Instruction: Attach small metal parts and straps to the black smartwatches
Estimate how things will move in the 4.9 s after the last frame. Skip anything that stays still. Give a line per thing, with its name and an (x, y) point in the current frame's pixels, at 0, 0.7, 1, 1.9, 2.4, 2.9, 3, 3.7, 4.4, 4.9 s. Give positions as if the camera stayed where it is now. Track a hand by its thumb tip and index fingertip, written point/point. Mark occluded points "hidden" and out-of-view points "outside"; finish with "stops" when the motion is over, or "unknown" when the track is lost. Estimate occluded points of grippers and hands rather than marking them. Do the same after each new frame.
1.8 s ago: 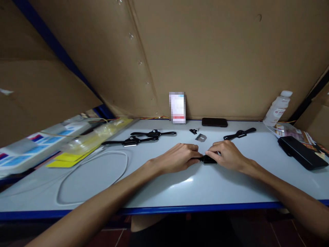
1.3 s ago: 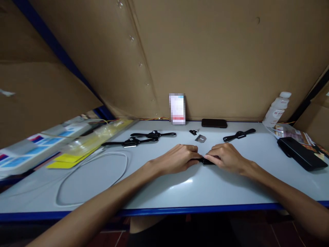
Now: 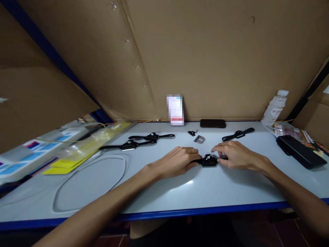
black two-handled tool (watch-like): (209, 161) (206, 163) (205, 162) (169, 155) (148, 151) stops
black two-handled tool (watch-like): (239, 134) (239, 134) (239, 134) (240, 135) (216, 158) (215, 161) (216, 160) (216, 160) (213, 163) (213, 165)
small square metal plate: (199, 139) (199, 139) (199, 139) (199, 139) (199, 139) (199, 139) (217, 144) (219, 143) (213, 159) (212, 161)
left hand: (197, 162)/(201, 162) (198, 163)/(203, 163) (197, 163)/(200, 165) (179, 145)/(183, 147) (203, 168)/(208, 155) (199, 165)/(201, 159) (201, 166)/(204, 156) (200, 162)/(203, 158) (197, 161)/(201, 162) (196, 163)/(199, 165)
right hand: (220, 158)/(217, 159) (209, 158)/(209, 159) (207, 153)/(211, 158) (249, 136)/(240, 136) (209, 143)/(201, 140) (223, 143)/(220, 134) (221, 146)/(218, 136) (219, 147)/(216, 141) (211, 158)/(209, 158) (210, 161)/(210, 161)

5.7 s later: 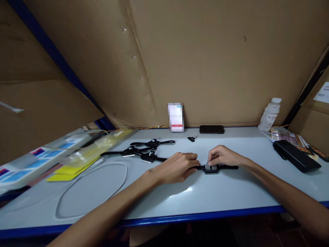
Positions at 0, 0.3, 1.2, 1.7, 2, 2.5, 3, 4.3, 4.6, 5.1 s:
small black cap piece: (191, 139) (191, 139) (191, 138) (216, 148) (209, 165) (210, 166) (210, 166) hidden hidden hidden
small silver screw: (195, 137) (195, 137) (195, 137) (195, 137) (195, 137) (195, 137) (219, 149) hidden (210, 162) (210, 162)
right hand: (209, 165)/(210, 165) (209, 164)/(210, 165) (193, 143)/(192, 142) (215, 146)/(216, 149) (211, 163)/(212, 164) (220, 144)/(220, 147) (221, 151)/(218, 153) (209, 161)/(211, 169) (208, 162)/(209, 164) (212, 159)/(214, 165)

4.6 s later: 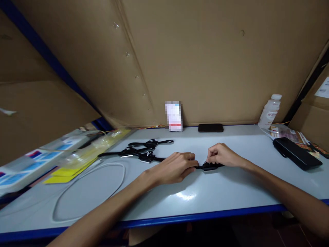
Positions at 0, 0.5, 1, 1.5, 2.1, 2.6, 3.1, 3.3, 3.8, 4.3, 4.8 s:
left hand: (193, 167)/(197, 170) (193, 168)/(197, 170) (193, 168)/(197, 170) (193, 168)/(197, 170) (193, 167)/(197, 170) (194, 167)/(197, 170) (194, 168)/(197, 170) (194, 168)/(197, 170) (194, 167)/(197, 169) (194, 168)/(198, 169) (202, 173)/(198, 168)
right hand: (207, 161)/(208, 163) (211, 158)/(214, 164) (207, 158)/(210, 162) (204, 157)/(216, 167) (204, 161)/(215, 170) (205, 159)/(216, 169) (205, 160)/(215, 169) (204, 160)/(215, 169) (205, 159)/(213, 166) (208, 163)/(211, 162) (223, 167)/(218, 165)

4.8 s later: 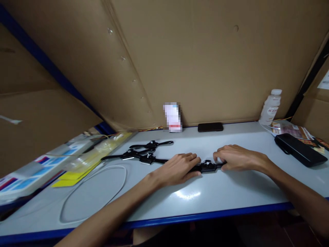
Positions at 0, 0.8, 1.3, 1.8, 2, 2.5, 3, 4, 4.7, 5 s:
left hand: (201, 173)/(197, 168) (203, 173)/(195, 172) (202, 173)/(195, 173) (197, 172)/(197, 165) (193, 170)/(197, 166) (194, 169)/(203, 162) (194, 169)/(200, 164) (194, 170)/(195, 170) (200, 173)/(194, 171) (200, 173)/(195, 172)
right hand: (222, 166)/(217, 164) (220, 165)/(217, 169) (220, 164)/(215, 169) (220, 166)/(213, 165) (220, 166)/(211, 166) (219, 165)/(213, 168) stops

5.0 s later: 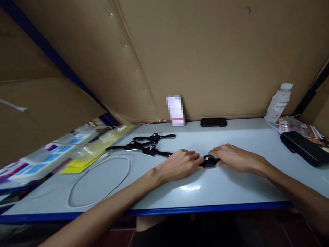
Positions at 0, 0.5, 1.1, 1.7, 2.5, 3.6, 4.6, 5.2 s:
black two-handled tool (watch-like): (150, 151) (150, 151) (150, 151) (150, 151) (150, 151) (181, 150) (245, 152) (246, 153)
black two-handled tool (watch-like): (209, 162) (207, 162) (207, 161) (207, 162) (204, 161) (211, 158) (228, 160) (241, 161)
black two-handled tool (watch-like): (154, 138) (154, 138) (154, 138) (154, 138) (154, 138) (175, 136) (224, 135) (226, 136)
black two-handled tool (watch-like): (132, 146) (132, 146) (132, 146) (132, 146) (132, 146) (148, 148) (219, 145) (224, 149)
left hand: (203, 167)/(197, 166) (200, 165)/(198, 162) (201, 164)/(196, 165) (200, 166)/(193, 163) (199, 159)/(192, 155) (179, 143)/(174, 136) (222, 159)/(217, 137) (230, 157)/(221, 135)
right hand: (221, 160)/(215, 164) (223, 158)/(216, 164) (218, 158)/(214, 165) (212, 158)/(210, 157) (213, 153)/(210, 157) (215, 158)/(211, 151) (243, 147)/(246, 142) (242, 151)/(235, 147)

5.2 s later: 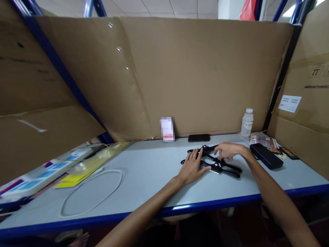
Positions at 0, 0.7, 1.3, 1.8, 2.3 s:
black two-handled tool (watch-like): (221, 162) (208, 163) hidden hidden hidden
black two-handled tool (watch-like): (216, 168) (219, 174) (230, 156) stops
left hand: (210, 167)/(203, 148) (210, 172)/(206, 152) (225, 152)/(214, 142) (196, 160)/(193, 150) (174, 175)/(171, 159)
right hand: (219, 160)/(215, 158) (213, 141)/(212, 142) (222, 135)/(222, 136) (221, 138)/(224, 135) (186, 154)/(185, 153)

